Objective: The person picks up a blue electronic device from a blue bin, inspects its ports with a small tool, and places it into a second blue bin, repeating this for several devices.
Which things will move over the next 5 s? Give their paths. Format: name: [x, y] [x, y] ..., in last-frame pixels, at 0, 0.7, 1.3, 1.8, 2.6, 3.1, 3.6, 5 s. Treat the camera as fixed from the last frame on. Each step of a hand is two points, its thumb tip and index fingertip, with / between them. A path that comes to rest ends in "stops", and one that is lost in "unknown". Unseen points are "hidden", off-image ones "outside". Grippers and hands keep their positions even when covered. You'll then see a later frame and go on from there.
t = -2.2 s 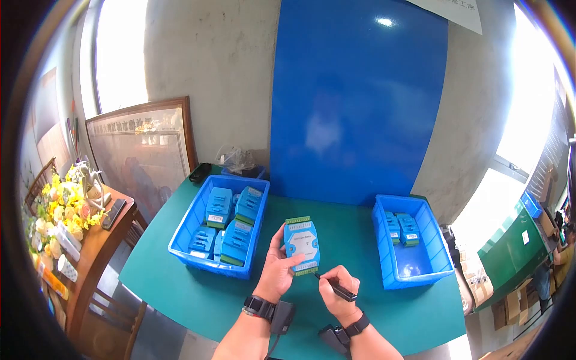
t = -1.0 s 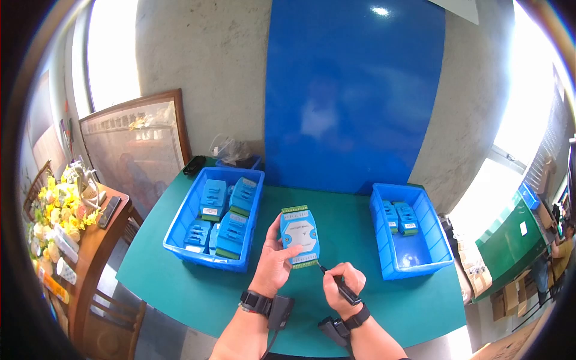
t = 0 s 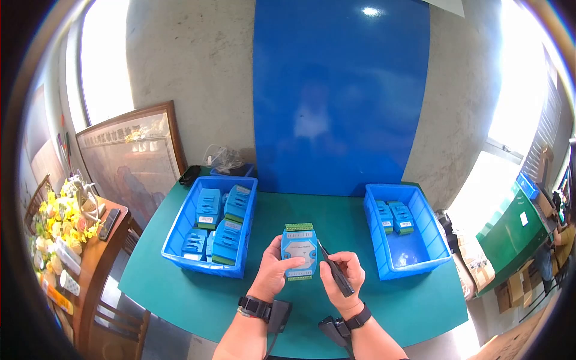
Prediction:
black test pen screwdriver: [336, 271] [336, 283] [332, 278] [339, 272] [387, 263] [428, 249] [421, 253] [329, 260]
blue module with green terminals: [299, 252] [304, 252] [311, 257] [312, 258] [349, 271] [402, 240] [398, 251] [398, 251]
left hand: [304, 262]/[295, 236] [308, 265]/[300, 238] [312, 271]/[306, 242] [314, 273]/[309, 243] [328, 289]/[331, 257] [306, 257]/[303, 242] [308, 254]/[307, 243] [230, 229]/[218, 236]
right hand: [324, 263]/[333, 260] [319, 272]/[326, 270] [317, 269]/[323, 266] [327, 264]/[334, 261] [372, 263]/[371, 251] [418, 244]/[422, 236] [406, 253]/[410, 246] [320, 257]/[319, 250]

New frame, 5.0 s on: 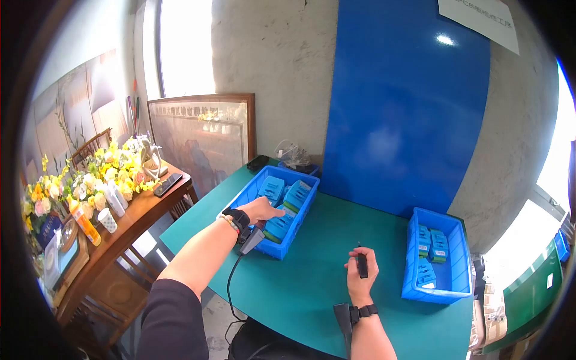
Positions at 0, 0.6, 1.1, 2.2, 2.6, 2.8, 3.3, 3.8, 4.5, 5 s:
black test pen screwdriver: [362, 263] [362, 263] [365, 263] [367, 272] [363, 272] [361, 272] [360, 273] [374, 270] [372, 265] [370, 264]
blue module with green terminals: [279, 225] [317, 231] [334, 250] [330, 241] [331, 242] [332, 242] [334, 244] [329, 243] [345, 239] [346, 237]
left hand: [285, 214]/[272, 218] [306, 215]/[316, 218] [324, 230]/[340, 239] [318, 224]/[332, 234] [320, 224]/[333, 235] [321, 225]/[333, 236] [323, 227]/[334, 236] [318, 228]/[331, 231] [331, 236]/[341, 238] [327, 232]/[349, 244]
right hand: [355, 258]/[356, 251] [355, 258]/[358, 251] [358, 249]/[358, 247] [361, 260]/[361, 261] [356, 259]/[356, 261] [354, 259]/[355, 261] [351, 260]/[351, 263] [373, 257]/[369, 262] [353, 258]/[366, 255] [351, 260]/[367, 255]

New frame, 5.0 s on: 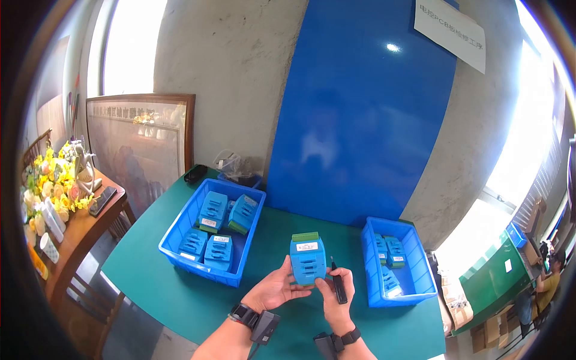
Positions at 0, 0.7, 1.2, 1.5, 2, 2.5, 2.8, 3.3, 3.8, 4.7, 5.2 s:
black test pen screwdriver: [337, 283] [335, 292] [315, 298] [336, 298] [342, 282] [335, 287] [329, 295] [323, 300] [342, 289] [340, 288] [333, 291]
blue module with green terminals: [308, 258] [302, 259] [303, 260] [304, 260] [317, 271] [283, 260] [284, 260] [287, 261] [285, 259] [290, 264] [304, 280]
left hand: [286, 255]/[310, 263] [279, 251]/[307, 257] [282, 252]/[305, 255] [283, 252]/[306, 257] [296, 260]/[308, 263] [272, 252]/[282, 252] [275, 255]/[286, 252] [280, 258]/[289, 253] [285, 270]/[285, 250] [290, 281]/[291, 252] [299, 295]/[309, 266]
right hand: [317, 281]/[332, 274] [327, 284]/[330, 278] [304, 291]/[306, 286] [323, 287]/[328, 275] [320, 280]/[333, 269] [340, 284]/[327, 273] [322, 291]/[320, 283] [313, 296]/[312, 287] [330, 285]/[328, 282] [330, 279]/[328, 283] [324, 287]/[322, 275]

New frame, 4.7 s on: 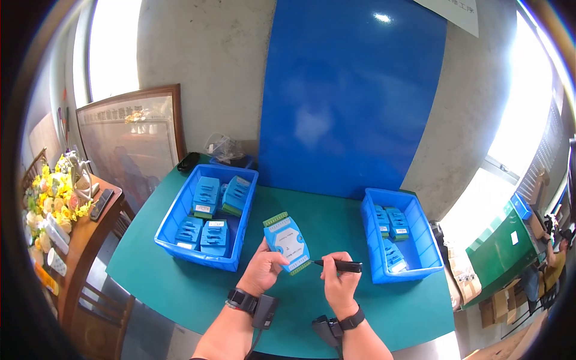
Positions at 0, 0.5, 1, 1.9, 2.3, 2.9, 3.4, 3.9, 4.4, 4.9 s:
black test pen screwdriver: [338, 265] [330, 270] [339, 264] [441, 250] [426, 254] [416, 245] [309, 278] [315, 267] [315, 265] [342, 262]
blue module with green terminals: [287, 243] [303, 259] [299, 258] [420, 237] [408, 248] [410, 255] stops
blue module with green terminals: [206, 196] [206, 196] [206, 196] [206, 196] [206, 196] [206, 196] [206, 196] [208, 193] [239, 185] [293, 250]
left hand: [286, 262]/[286, 230] [296, 276]/[306, 244] [294, 274]/[306, 245] [293, 245]/[299, 241] [288, 245]/[293, 241] [291, 245]/[295, 242] [278, 216]/[279, 209] [218, 192]/[203, 191] [237, 176]/[238, 176] [286, 240]/[292, 240]
right hand: [328, 257]/[326, 261] [320, 266]/[317, 253] [330, 258]/[329, 249] [436, 241]/[441, 241] [422, 258]/[426, 250] [415, 247]/[416, 241] [304, 278]/[302, 273] [307, 271]/[307, 263] [310, 267]/[311, 258] [333, 255]/[342, 246]

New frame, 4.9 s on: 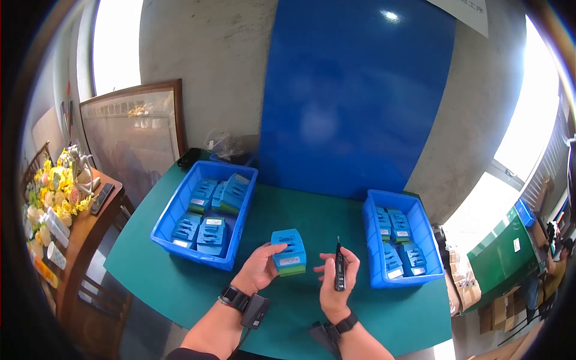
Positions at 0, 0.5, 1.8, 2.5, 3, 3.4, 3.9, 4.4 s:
black test pen screwdriver: [339, 266] [320, 292] [322, 295] [327, 277] [316, 278] [335, 287] [332, 284] [330, 283]
blue module with green terminals: [289, 252] [284, 249] [292, 251] [285, 245] [285, 251] [281, 243] [282, 241] [289, 247]
left hand: [282, 242]/[289, 242] [274, 238]/[284, 238] [280, 241]/[290, 242] [273, 238]/[283, 234] [289, 248]/[293, 243] [275, 239]/[283, 233] [274, 240]/[287, 233] [269, 233]/[293, 236]
right hand: [330, 259]/[339, 250] [308, 283]/[313, 278] [315, 283]/[315, 280] [318, 269]/[322, 263] [305, 274]/[311, 266] [329, 274]/[317, 272] [319, 277]/[320, 276] [315, 277]/[322, 269]

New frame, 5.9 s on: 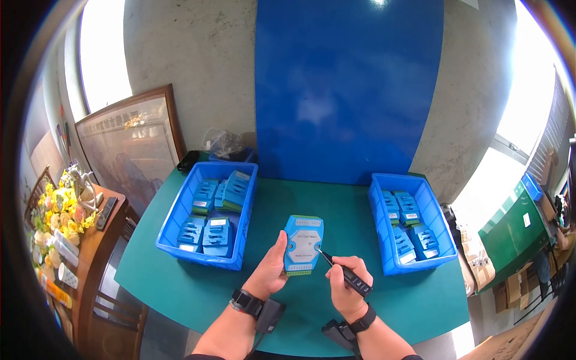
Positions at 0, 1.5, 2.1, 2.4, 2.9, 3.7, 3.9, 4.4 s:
black test pen screwdriver: [347, 274] [376, 265] [365, 265] [353, 261] [444, 221] [426, 201] [418, 206] [327, 252]
blue module with green terminals: [302, 245] [317, 259] [311, 250] [316, 268] [396, 215] [413, 197] [410, 197] [426, 203]
left hand: [279, 230]/[306, 232] [314, 275]/[317, 245] [314, 268]/[311, 237] [316, 280]/[319, 251] [303, 248]/[305, 247] [302, 245]/[302, 247] [303, 246]/[303, 247] [270, 201]/[273, 200]
right hand: [330, 267]/[335, 261] [382, 256]/[373, 259] [352, 262]/[362, 250] [328, 267]/[338, 253] [421, 206]/[424, 212] [413, 209]/[424, 203] [401, 205]/[410, 200] [311, 248]/[313, 244]

